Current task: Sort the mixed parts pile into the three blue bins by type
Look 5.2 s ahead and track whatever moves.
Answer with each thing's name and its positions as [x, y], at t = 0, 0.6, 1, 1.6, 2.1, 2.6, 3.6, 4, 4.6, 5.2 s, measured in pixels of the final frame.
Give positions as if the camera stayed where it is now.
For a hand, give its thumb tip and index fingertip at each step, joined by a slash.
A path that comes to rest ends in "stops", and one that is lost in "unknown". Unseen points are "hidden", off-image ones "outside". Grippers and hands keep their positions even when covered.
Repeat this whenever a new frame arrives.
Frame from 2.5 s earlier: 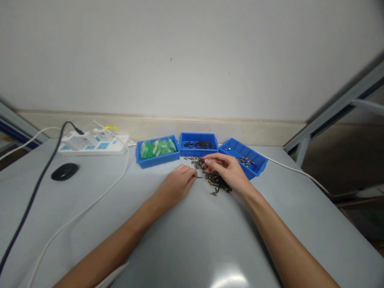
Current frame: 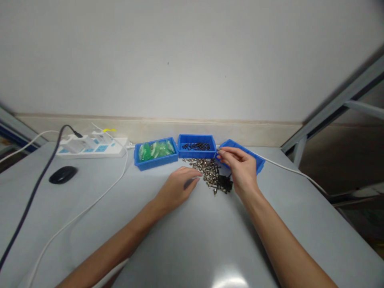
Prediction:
left hand: [200, 179]/[205, 176] [208, 191]/[209, 191] [204, 187]/[205, 190] [205, 193]/[210, 190] [194, 177]/[201, 176] [200, 175]/[194, 172] [207, 185]/[208, 187] [201, 182]/[205, 181] [198, 181]/[197, 176] [200, 193]/[203, 193]
right hand: [219, 152]/[221, 149] [221, 183]/[217, 182] [216, 201]/[210, 201] [205, 145]/[206, 143] [211, 163]/[210, 162] [202, 179]/[201, 173] [234, 192]/[228, 185] [228, 189]/[225, 186] [202, 184]/[199, 177] [207, 151]/[207, 143]

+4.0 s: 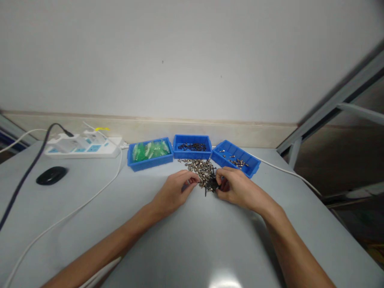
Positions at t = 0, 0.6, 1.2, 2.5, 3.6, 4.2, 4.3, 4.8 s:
black screw: hidden hidden [217, 193] [217, 193] [219, 189] [216, 183] [214, 182] [204, 164]
left hand: [195, 184]/[200, 183] [192, 183]/[191, 177] [194, 195]/[197, 194] [196, 190]/[197, 190] [200, 197]/[200, 196] [199, 195]/[201, 195] [199, 193]/[201, 192] [195, 190]/[198, 189]
right hand: [223, 191]/[220, 187] [196, 186]/[193, 179] [202, 152]/[202, 143] [198, 152]/[200, 140] [228, 191]/[221, 192] [225, 186]/[217, 187] [220, 185]/[214, 185] [202, 165]/[208, 162]

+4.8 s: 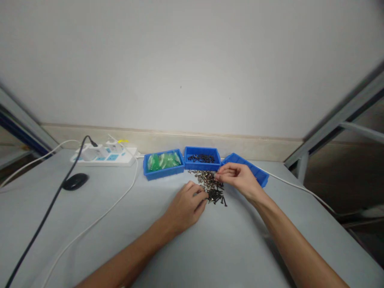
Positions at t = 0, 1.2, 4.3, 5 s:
left hand: [207, 200]/[210, 200] [207, 202]/[211, 201] [201, 196]/[202, 196] [201, 191]/[202, 192]
right hand: [214, 176]/[219, 173] [227, 184]/[222, 182] [226, 172]/[227, 177] [209, 183]/[207, 183]

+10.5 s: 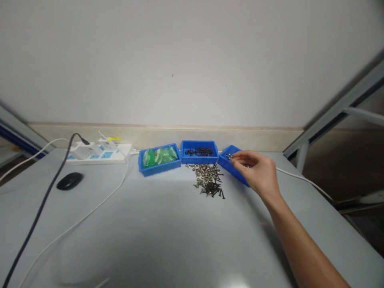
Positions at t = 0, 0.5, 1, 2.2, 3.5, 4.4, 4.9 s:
right hand: [230, 160]/[232, 158] [224, 177]/[219, 178] [224, 178]/[220, 180] [215, 183]/[211, 185] [223, 164]/[221, 162] [208, 180]/[206, 175] [207, 185]/[204, 180]

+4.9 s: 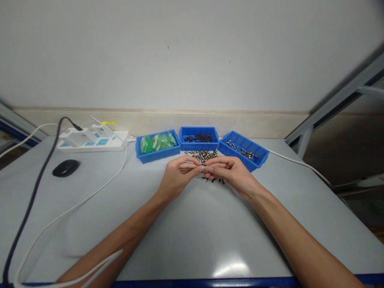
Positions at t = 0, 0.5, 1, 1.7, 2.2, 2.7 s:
short silver bolt: hidden hidden [209, 186] [209, 186] [211, 189] [209, 178]
left hand: [207, 169]/[200, 166] [203, 178]/[208, 178] [201, 172]/[202, 174] [202, 170]/[200, 162] [201, 178]/[202, 179] [197, 173]/[200, 174]
right hand: [207, 170]/[204, 165] [240, 145]/[242, 137] [222, 152]/[220, 149] [207, 165]/[204, 166] [211, 184]/[210, 178] [214, 177]/[209, 173]

